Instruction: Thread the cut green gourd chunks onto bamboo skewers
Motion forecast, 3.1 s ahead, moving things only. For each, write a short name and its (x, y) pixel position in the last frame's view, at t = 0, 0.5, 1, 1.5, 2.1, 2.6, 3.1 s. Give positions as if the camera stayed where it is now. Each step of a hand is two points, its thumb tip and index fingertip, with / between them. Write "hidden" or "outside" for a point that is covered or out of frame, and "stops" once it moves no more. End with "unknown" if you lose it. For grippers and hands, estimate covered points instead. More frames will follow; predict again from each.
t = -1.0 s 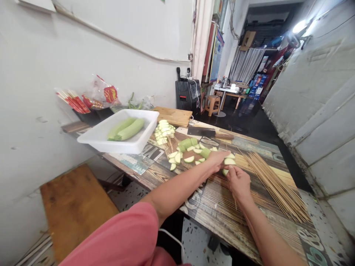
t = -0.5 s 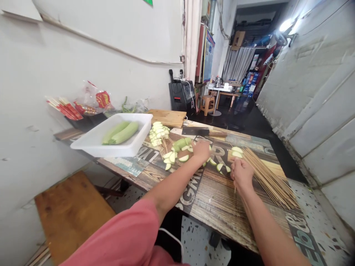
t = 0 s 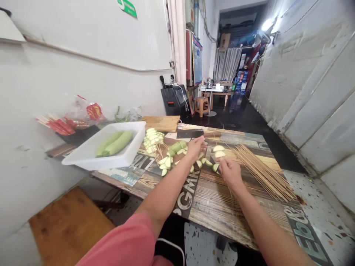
bamboo skewer with gourd chunks: (221, 159) (212, 165) stops
pale green gourd chunk: (202, 137) (202, 139) (201, 139) (202, 140) (204, 142) (203, 142) (206, 144)
right hand: (221, 159)/(216, 163) (210, 167)/(209, 171) stops

